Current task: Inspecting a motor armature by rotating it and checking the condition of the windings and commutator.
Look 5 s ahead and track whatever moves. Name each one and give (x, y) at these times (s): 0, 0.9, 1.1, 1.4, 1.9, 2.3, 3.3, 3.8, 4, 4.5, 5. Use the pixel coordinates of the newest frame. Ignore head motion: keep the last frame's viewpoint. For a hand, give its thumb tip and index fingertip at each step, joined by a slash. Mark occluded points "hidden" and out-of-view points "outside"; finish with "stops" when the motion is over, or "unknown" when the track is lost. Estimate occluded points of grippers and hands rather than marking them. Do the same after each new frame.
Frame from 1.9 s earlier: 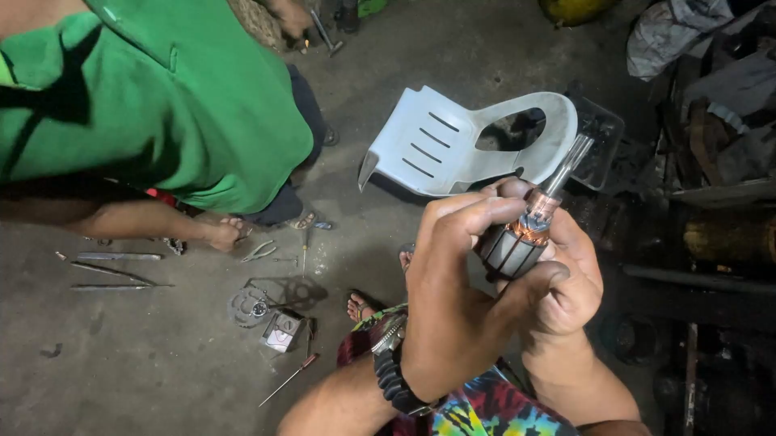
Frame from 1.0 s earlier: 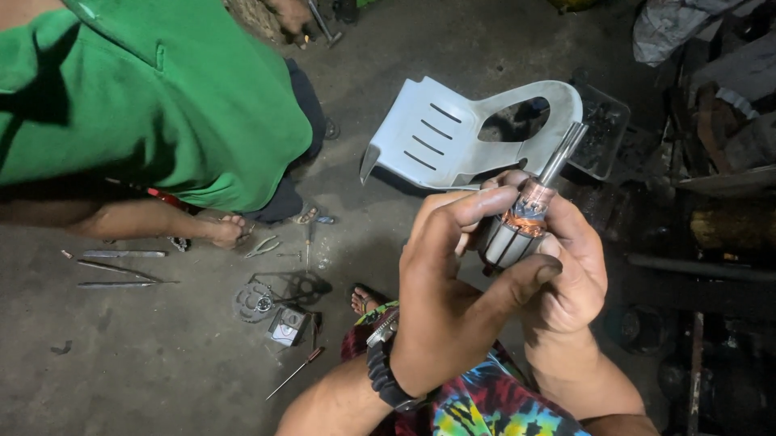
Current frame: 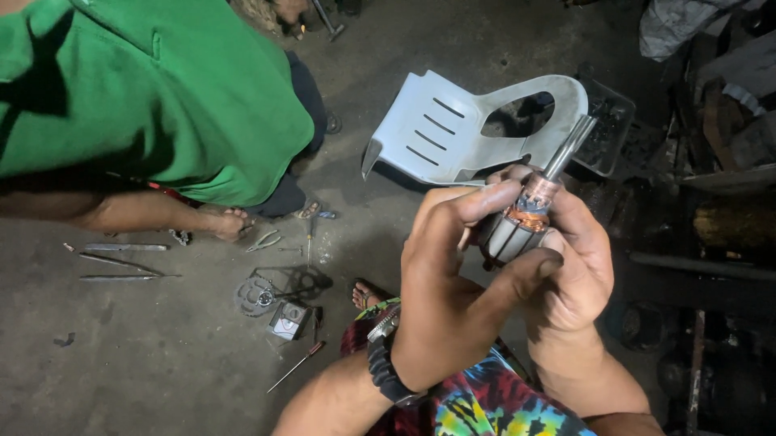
left hand: (540, 251)/(507, 191) (511, 235)/(503, 207) (513, 238)/(489, 211) (515, 240)/(502, 217) (529, 245)/(482, 204) (531, 241)/(481, 202) (530, 243)/(485, 203) (529, 244)/(482, 211) (525, 239)/(482, 210) (527, 239)/(480, 206) (528, 239)/(477, 204)
right hand: (556, 241)/(532, 184) (552, 253)/(547, 222) (557, 246)/(548, 225) (556, 238)/(547, 222) (561, 251)/(559, 227) (561, 259)/(555, 226) (561, 257)/(559, 227) (558, 254)/(556, 231) (554, 250)/(555, 227) stops

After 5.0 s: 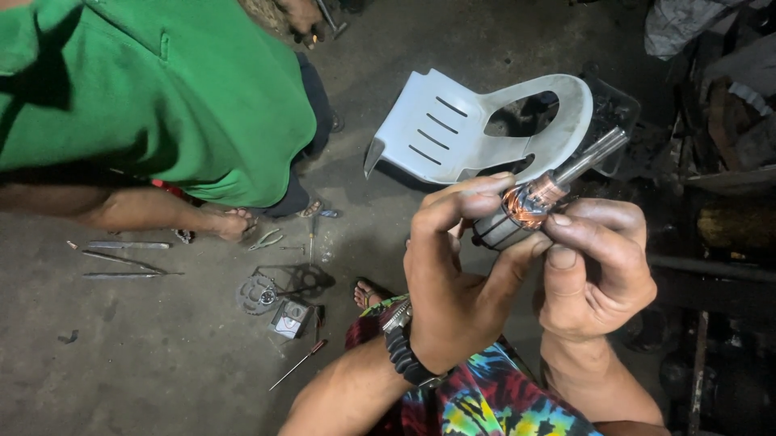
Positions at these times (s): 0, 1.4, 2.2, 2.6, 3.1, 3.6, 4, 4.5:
motor armature with copper windings: (531, 203) (526, 203) (524, 204) (516, 195) (505, 189) (509, 190) (509, 189) (500, 181)
left hand: (536, 240)/(485, 204) (521, 238)/(489, 213) (524, 241)/(484, 217) (519, 230)/(476, 201) (508, 232)/(466, 192) (519, 232)/(465, 190) (515, 232)/(469, 191) (489, 224)/(473, 180)
right hand: (560, 252)/(557, 226) (551, 252)/(550, 219) (542, 252)/(548, 224) (545, 244)/(542, 217) (538, 230)/(520, 206) (547, 221)/(536, 206) (545, 219)/(526, 201) (538, 239)/(551, 198)

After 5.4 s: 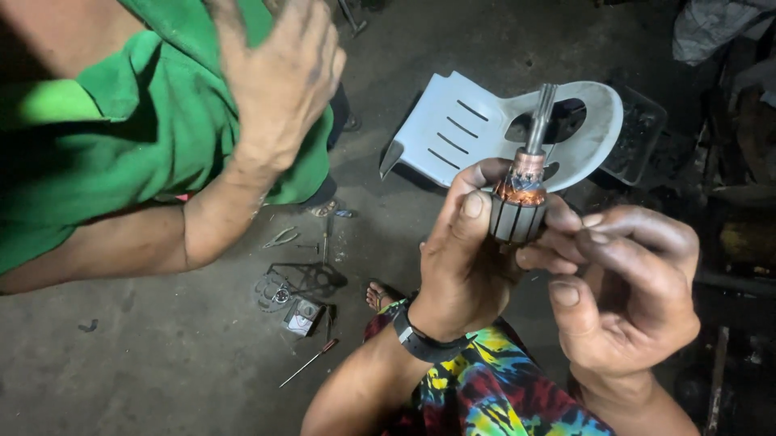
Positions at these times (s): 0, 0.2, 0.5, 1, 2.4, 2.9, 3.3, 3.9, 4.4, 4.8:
motor armature with copper windings: (525, 185) (527, 186) (525, 186) (532, 188) (556, 209) (565, 213) (575, 213) (581, 200) (595, 198) (602, 195)
left hand: (477, 203)/(515, 173) (477, 202)/(517, 168) (474, 203)/(518, 171) (487, 214)/(507, 173) (521, 241)/(527, 192) (527, 246)/(533, 194) (539, 251)/(540, 197) (537, 225)/(553, 187) (539, 214)/(565, 197) (547, 218)/(589, 197)
right hand: (565, 282)/(596, 241) (564, 278)/(595, 244) (559, 276)/(590, 235) (553, 244)/(577, 201) (556, 240)/(581, 218) (564, 247)/(595, 224) (572, 251)/(607, 228) (612, 234)/(675, 176) (644, 142)/(591, 150) (641, 134)/(599, 150)

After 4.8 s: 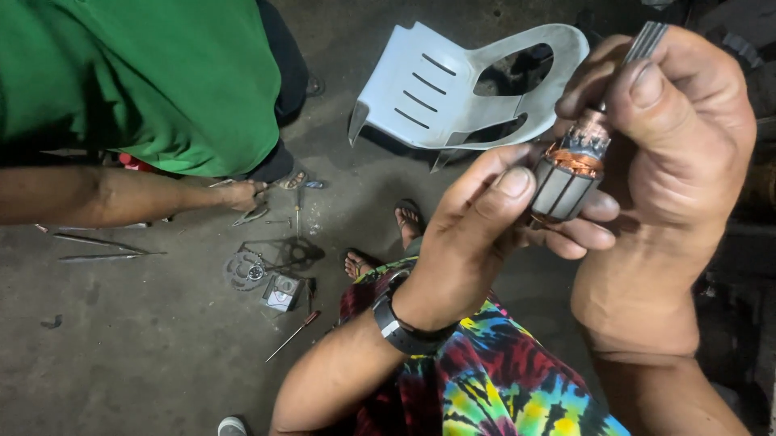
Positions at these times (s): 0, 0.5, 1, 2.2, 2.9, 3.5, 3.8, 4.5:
motor armature with copper windings: (581, 151) (579, 141) (567, 128) (550, 146) (572, 163) (550, 148) (544, 135) (552, 153)
left hand: (522, 181)/(566, 154) (508, 169)/(545, 138) (516, 160)/(548, 140) (551, 175)/(551, 110) (560, 197)/(570, 129) (549, 186)/(547, 104) (546, 176)/(530, 89) (510, 147)/(519, 93)
right hand: (627, 76)/(577, 100) (613, 46)/(595, 87) (592, 33)/(557, 72) (563, 71)/(544, 106) (526, 90)/(501, 100) (574, 119)/(528, 109) (589, 135)/(543, 114) (594, 205)/(607, 187)

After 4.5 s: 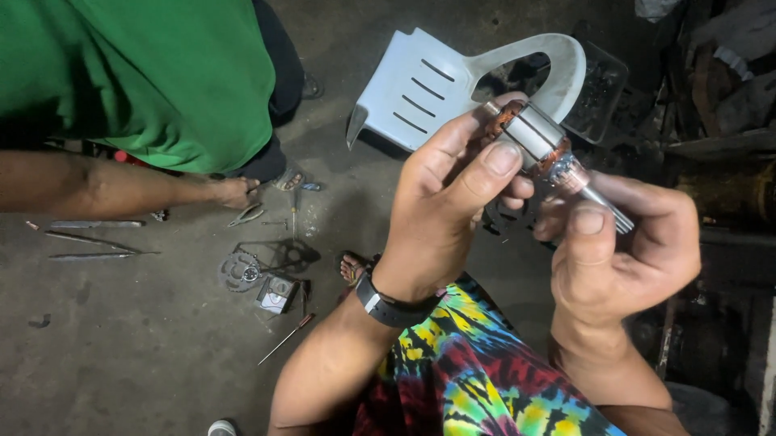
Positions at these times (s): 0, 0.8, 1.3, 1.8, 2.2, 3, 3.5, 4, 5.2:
motor armature with copper windings: (550, 159) (561, 180) (569, 184) (572, 186) (572, 190) (575, 199) (572, 198) (565, 185) (549, 180)
left hand: (511, 152)/(519, 100) (516, 163)/(553, 103) (519, 179)/(548, 106) (528, 190)/(534, 124) (528, 203)/(518, 146) (531, 207)/(506, 187) (532, 205)/(507, 191) (541, 223)/(525, 163) (537, 216)/(502, 181)
right hand: (591, 210)/(602, 193) (558, 227)/(628, 217) (568, 226)/(633, 211) (584, 222)/(637, 203) (594, 220)/(639, 198) (616, 220)/(642, 198) (619, 218)/(637, 197) (608, 195)/(629, 161) (572, 211)/(583, 198)

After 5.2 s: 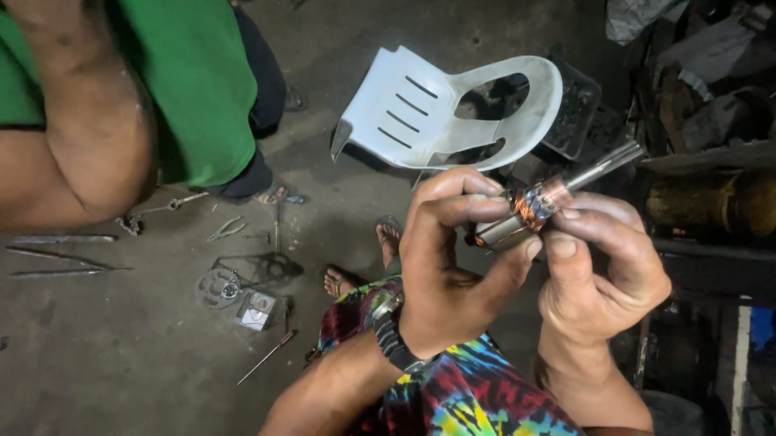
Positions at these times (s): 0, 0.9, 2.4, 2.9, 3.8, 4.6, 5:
motor armature with copper windings: (536, 205) (535, 205) (543, 211) (545, 214) (558, 217) (564, 222) (569, 225)
left hand: (526, 242)/(492, 208) (531, 242)/(493, 206) (537, 256)/(498, 209) (536, 254)/(504, 218) (546, 265)/(512, 208) (538, 256)/(535, 200) (536, 247)/(556, 201)
right hand: (558, 233)/(568, 221) (557, 231)/(564, 224) (567, 237)/(577, 228) (570, 239)/(583, 230) (585, 252)/(594, 242) (598, 249)/(645, 206) (598, 245)/(648, 214)

